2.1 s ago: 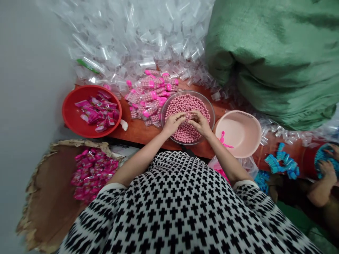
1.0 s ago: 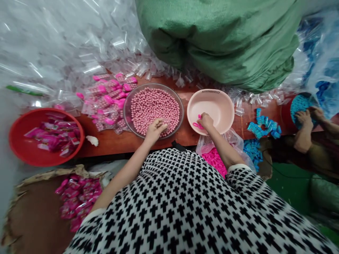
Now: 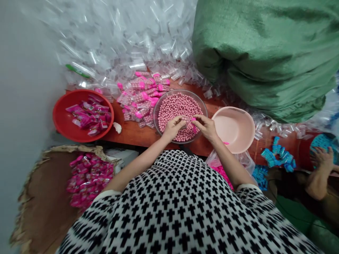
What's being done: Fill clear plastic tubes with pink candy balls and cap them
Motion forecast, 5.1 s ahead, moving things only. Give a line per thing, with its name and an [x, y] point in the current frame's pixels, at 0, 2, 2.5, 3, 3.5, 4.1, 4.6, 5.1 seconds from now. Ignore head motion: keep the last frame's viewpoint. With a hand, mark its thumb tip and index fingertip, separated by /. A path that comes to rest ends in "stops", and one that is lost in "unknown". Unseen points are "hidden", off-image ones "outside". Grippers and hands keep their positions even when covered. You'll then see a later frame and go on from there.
clear plastic tube: [186, 122] [176, 115] [143, 88] hidden hidden hidden hidden hidden
pink plastic cap: [194, 122] [181, 111] [149, 82] [144, 88] stops
clear plastic tube: hidden hidden [207, 93] [195, 101] [189, 112] [180, 114] [180, 117] [178, 113]
left hand: [187, 121]/[187, 118] [177, 113]/[178, 110] [152, 89]/[149, 82] [193, 106]/[193, 97] [184, 112]/[185, 110] [179, 108]/[180, 110] [180, 105]/[182, 114] [183, 114]/[179, 110]
right hand: [193, 121]/[192, 117] [188, 106]/[184, 110] [205, 93]/[211, 92] [195, 108]/[197, 99] [190, 115]/[193, 112] [177, 118]/[179, 112] [185, 122]/[176, 116] [215, 92]/[220, 92]

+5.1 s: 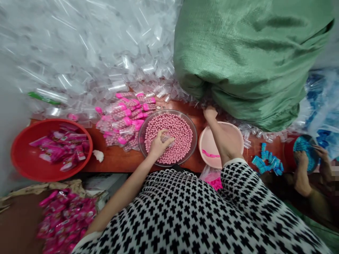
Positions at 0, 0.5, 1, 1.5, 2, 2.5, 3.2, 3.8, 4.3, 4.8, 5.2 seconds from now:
clear plastic tube: [166, 138] [170, 134] [162, 136] [157, 141] [162, 141] [159, 144] [162, 143] [170, 142] [172, 150] [180, 154] [188, 152]
clear plastic tube: [206, 107] [176, 133] [178, 130] [169, 134] [174, 131] [175, 129] [170, 134] stops
pink plastic cap: hidden hidden hidden hidden hidden hidden hidden hidden [217, 160] [212, 156] [209, 149]
left hand: [172, 138]/[168, 133] [170, 128]/[173, 130] [168, 134]/[163, 126] [158, 142]/[158, 139] [165, 141]/[163, 139] [160, 145]/[161, 144] [163, 144]/[163, 142] [171, 142]/[169, 140] [173, 151]/[172, 146] [184, 151]/[181, 146] [192, 155]/[190, 148]
right hand: [203, 108]/[207, 107] [179, 136]/[182, 132] [179, 134]/[177, 127] [164, 142]/[163, 134] [174, 138]/[173, 130] [176, 135]/[175, 128] [164, 146]/[165, 132] [174, 146]/[169, 139] [174, 152]/[174, 150] [216, 158]/[214, 154] [207, 151]/[210, 149]

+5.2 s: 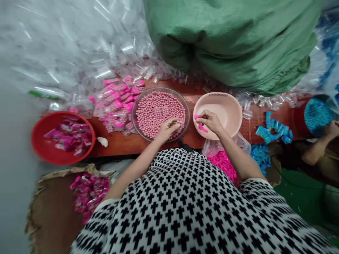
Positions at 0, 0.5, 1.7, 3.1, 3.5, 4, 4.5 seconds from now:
clear plastic tube: [176, 123] [168, 126] [157, 118] [111, 111] hidden hidden hidden
clear plastic tube: [162, 112] [162, 112] [162, 112] [165, 112] [168, 113] [156, 125] [150, 130]
pink plastic cap: [197, 117] [172, 123] [160, 113] [114, 105] stops
left hand: [179, 125]/[180, 120] [171, 126]/[173, 122] [158, 117]/[162, 113] [118, 110]/[112, 102] [164, 115]/[166, 110] [157, 125]/[157, 120] [151, 131]/[150, 125]
right hand: [196, 120]/[200, 119] [173, 126]/[174, 124] [165, 113]/[161, 110] [162, 111]/[165, 109] [165, 114]/[167, 109] [181, 116]/[180, 117] [161, 119]/[160, 120]

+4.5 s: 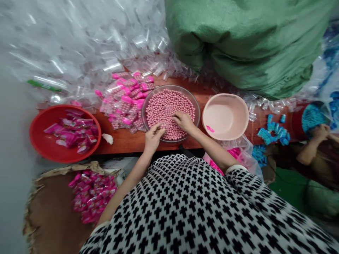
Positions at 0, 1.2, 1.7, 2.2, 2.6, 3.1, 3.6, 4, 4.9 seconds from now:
clear plastic tube: [161, 128] [185, 128] [169, 128] [169, 129] [176, 127] [153, 132] [151, 129] [163, 131] [163, 133]
pink plastic cap: [210, 129] [191, 124] [175, 123] [174, 122] [167, 111] [159, 110] [157, 107] [165, 123] [168, 127]
left hand: [166, 129]/[164, 124] [188, 127]/[187, 121] [174, 126]/[175, 121] [173, 125]/[175, 120] [178, 127]/[179, 122] [155, 132]/[156, 126] [153, 128]/[155, 122] [166, 129]/[168, 125] [166, 131]/[167, 127]
right hand: [174, 118]/[172, 118] [191, 129]/[190, 120] [175, 129]/[175, 123] [177, 126]/[174, 122] [185, 124]/[183, 122] [173, 111]/[172, 112] [159, 115]/[159, 112] [168, 131]/[168, 127] [169, 136]/[163, 124]

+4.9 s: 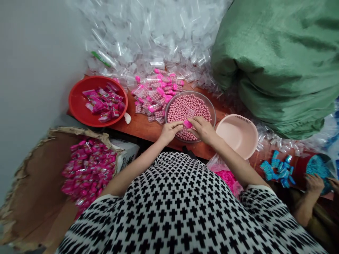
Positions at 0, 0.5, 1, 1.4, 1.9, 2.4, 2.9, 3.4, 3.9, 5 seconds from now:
clear plastic tube: [183, 127] [181, 127] [144, 92] hidden hidden hidden hidden hidden hidden hidden
pink plastic cap: [187, 123] [182, 120] [151, 87] hidden hidden hidden hidden hidden hidden hidden
clear plastic tube: [191, 114] [191, 114] [192, 115] [189, 116] [198, 132] [203, 130] [208, 128] [201, 124] [196, 121] [201, 125]
handful of pink plastic caps: hidden hidden hidden hidden hidden hidden [223, 181] [250, 158] [228, 132] [228, 132]
left hand: [184, 127]/[185, 124] [182, 123]/[182, 122] [151, 92]/[147, 85] [185, 117]/[186, 110] [200, 132]/[196, 129] unknown
right hand: [185, 132]/[184, 120] [175, 131]/[181, 116] [190, 115]/[194, 108] [190, 117]/[190, 114] [218, 173]/[217, 174] [218, 172]/[226, 181] [221, 177]/[222, 178] [243, 160]/[248, 160] [235, 139]/[233, 136] [227, 129]/[227, 127]

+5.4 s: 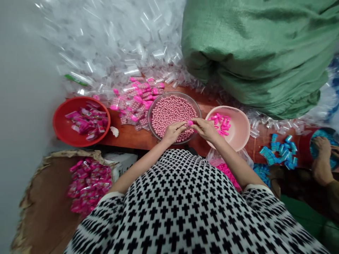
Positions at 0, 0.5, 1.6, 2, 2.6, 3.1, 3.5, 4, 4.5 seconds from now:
clear plastic tube: [184, 127] [181, 130] [170, 127] [150, 113] [118, 100] stops
pink plastic cap: [190, 123] [186, 127] [173, 122] [151, 107] [123, 95] stops
clear plastic tube: hidden hidden hidden hidden [168, 75] [167, 75] [172, 95] [173, 105] [181, 108]
left hand: [186, 127]/[189, 123] [182, 129]/[185, 128] [165, 126]/[168, 122] [142, 111]/[145, 107] [121, 97]/[120, 91] [153, 89]/[154, 86] [171, 97]/[171, 92] [166, 102]/[169, 94] [155, 109]/[159, 106]
right hand: [191, 126]/[188, 122] [185, 130]/[185, 130] [167, 117]/[166, 121] [152, 102]/[149, 110] [167, 84]/[167, 73] [168, 74]/[165, 69] [173, 98]/[172, 91] [171, 111]/[172, 102] [179, 112]/[179, 113]

